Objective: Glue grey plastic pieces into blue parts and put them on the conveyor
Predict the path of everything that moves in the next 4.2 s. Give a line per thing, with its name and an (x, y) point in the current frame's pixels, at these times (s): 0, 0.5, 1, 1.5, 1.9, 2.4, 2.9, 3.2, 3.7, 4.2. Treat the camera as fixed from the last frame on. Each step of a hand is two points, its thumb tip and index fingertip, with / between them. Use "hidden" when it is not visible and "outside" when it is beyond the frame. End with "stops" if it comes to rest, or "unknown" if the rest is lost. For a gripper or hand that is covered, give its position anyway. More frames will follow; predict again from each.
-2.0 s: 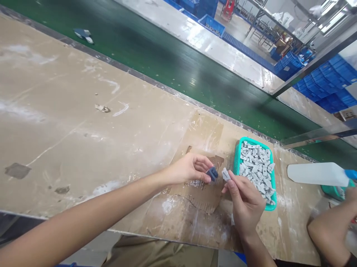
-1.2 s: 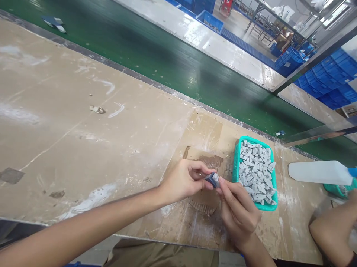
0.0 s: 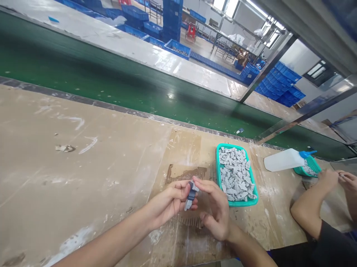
blue plastic part with grey tip: (191, 194) (175, 170) (165, 153) (153, 104) (128, 97) stops
small grey plastic piece: (194, 185) (179, 165) (169, 150) (156, 106) (134, 98) stops
blue plastic part with grey tip: (240, 131) (240, 131) (240, 131) (240, 131) (240, 131) (238, 124) (213, 161) (172, 169) (157, 167) (163, 169)
small grey plastic piece: hidden hidden hidden (226, 161) (244, 156) (242, 155) (219, 179) (190, 191) (188, 189) (187, 191)
left hand: (197, 195)/(197, 190) (190, 172)/(187, 169) (185, 160)/(182, 153) (174, 109)/(167, 109) (212, 121)/(211, 115) (215, 124)/(214, 123) (191, 153)/(192, 150) (176, 162)/(178, 157) (177, 157)/(180, 158) (181, 160)/(185, 162)
right hand: (205, 211)/(196, 186) (225, 166)/(219, 156) (222, 165)/(217, 158) (231, 162)/(225, 158) (251, 156)/(241, 153) (252, 158)/(236, 152) (221, 184)/(217, 178) (196, 193)/(189, 188) (195, 194)/(189, 186) (194, 196)/(188, 189)

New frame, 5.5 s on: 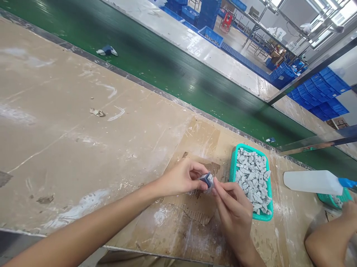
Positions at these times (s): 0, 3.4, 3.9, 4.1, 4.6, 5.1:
blue plastic part with grey tip: (206, 180) hidden (168, 75) stops
small grey plastic piece: (210, 178) hidden (172, 77) stops
blue plastic part with grey tip: (271, 140) hidden (200, 143) (199, 145) (197, 148) (201, 151)
small grey plastic piece: hidden hidden (237, 182) (214, 186) (209, 185) (209, 183)
right hand: (218, 192)/(214, 179) (253, 172)/(253, 163) (244, 189)/(229, 178) (215, 191)/(208, 183) (211, 188)/(205, 185) (213, 187)/(213, 173)

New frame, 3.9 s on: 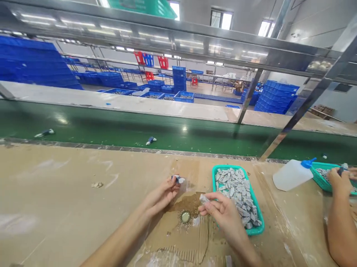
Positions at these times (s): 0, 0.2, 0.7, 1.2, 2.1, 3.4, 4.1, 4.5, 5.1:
blue plastic part with grey tip: (176, 179) (180, 181) (185, 184) (191, 183) (188, 174) (207, 194) (213, 216) (211, 218) (193, 224)
small grey plastic piece: (204, 199) (200, 213) (212, 217) (215, 213) (217, 214) (236, 206) (223, 214) (217, 214) (198, 215)
left hand: (180, 180)/(178, 177) (175, 181)/(175, 176) (176, 182)/(180, 178) (177, 179)/(180, 182) (170, 177)/(169, 176) (184, 201)/(185, 193) (188, 215)/(192, 205) (192, 214)/(193, 205) (187, 210)/(189, 208)
right hand: (205, 202)/(201, 199) (190, 215)/(188, 212) (193, 216)/(189, 215) (194, 213)/(195, 201) (190, 217)/(186, 209) (202, 213)/(195, 201) (199, 217)/(187, 205) (200, 216)/(186, 203) (190, 219)/(186, 202)

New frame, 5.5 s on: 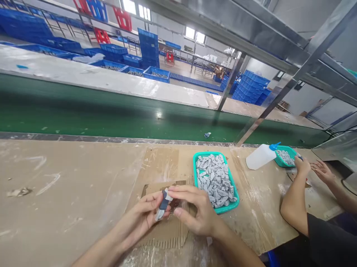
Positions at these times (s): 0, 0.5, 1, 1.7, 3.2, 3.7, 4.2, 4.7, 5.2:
blue plastic part with grey tip: (164, 203) (143, 166) (163, 128) (16, 147) stops
small grey plastic piece: (168, 195) (150, 161) (166, 130) (24, 146) stops
blue plastic part with grey tip: (208, 135) (208, 135) (208, 135) (199, 133) (84, 202) (95, 204) (101, 202) (109, 200) (146, 210)
small grey plastic piece: hidden hidden hidden (312, 163) (131, 230) (127, 220) (131, 219) (131, 218) (155, 208)
left hand: (167, 201)/(168, 197) (151, 164)/(148, 160) (161, 130)/(156, 128) (190, 135)/(187, 132) (146, 186)/(152, 181) (147, 189)/(155, 180) (146, 188)/(153, 180) (150, 191)/(153, 188) (162, 221)/(166, 207)
right hand: (177, 210)/(168, 196) (209, 176)/(202, 172) (208, 177)/(204, 172) (215, 165)/(208, 157) (168, 221)/(164, 218) (172, 209)/(166, 206) (171, 213)/(161, 207) (169, 214)/(157, 207) (176, 212)/(162, 203)

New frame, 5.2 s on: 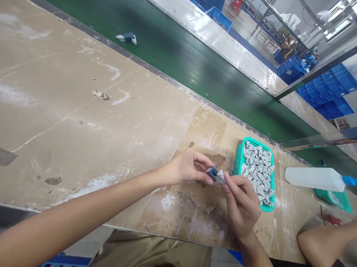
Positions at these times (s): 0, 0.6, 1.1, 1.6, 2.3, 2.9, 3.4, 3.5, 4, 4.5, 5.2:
blue plastic part with grey tip: (212, 174) (209, 175) (205, 169) (194, 152) (178, 127) (194, 82) (129, 39) stops
small grey plastic piece: (221, 177) (213, 172) (211, 169) (197, 146) (182, 125) (197, 85) (135, 43) stops
small grey plastic piece: hidden hidden hidden hidden hidden hidden hidden (255, 155) (262, 157) (266, 165) (262, 159)
left hand: (215, 189)/(217, 176) (215, 181)/(220, 180) (220, 173)/(219, 173) (206, 151)/(205, 147) (207, 141)/(197, 126) (216, 90)/(210, 81) (248, 129)/(246, 123) (261, 151)/(256, 146) (269, 164)/(257, 156) (265, 167)/(256, 163) (253, 119)/(261, 121)
right hand: (226, 187)/(227, 175) (222, 186)/(218, 173) (224, 180)/(224, 164) (268, 166)/(262, 157) (240, 161)/(238, 159) (242, 160)/(238, 161) (248, 159)/(243, 158) (254, 158)/(250, 156) (267, 163)/(261, 159) (282, 170)/(263, 158) (268, 161)/(255, 157)

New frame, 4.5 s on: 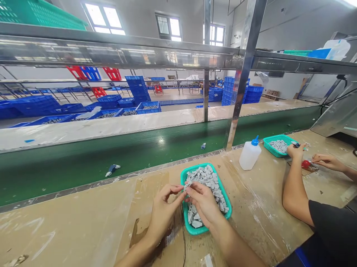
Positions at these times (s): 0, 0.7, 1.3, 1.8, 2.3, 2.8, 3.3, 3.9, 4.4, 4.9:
blue plastic part with grey tip: (203, 145) (203, 145) (185, 146) (131, 189) outside outside outside (85, 251) (133, 246) (134, 246)
small grey plastic piece: (186, 189) (188, 184) (201, 176) (191, 191) (151, 243) (154, 241) (152, 243) (154, 234) (149, 237) (150, 234)
left hand: (186, 192)/(184, 192) (189, 151)/(198, 146) (183, 151)/(185, 149) (156, 180)/(158, 184) (129, 212)/(137, 205) (129, 209)/(131, 206) (133, 209)/(135, 207) (141, 223)/(145, 217) (149, 251)/(156, 235) (155, 242)/(163, 232)
right hand: (186, 187)/(185, 185) (185, 185)/(188, 185) (202, 175)/(200, 181) (189, 194)/(187, 194) (152, 250)/(154, 238) (159, 246)/(155, 238) (160, 248)/(150, 243) (159, 240)/(155, 231) (161, 240)/(145, 236) (165, 238)/(142, 239)

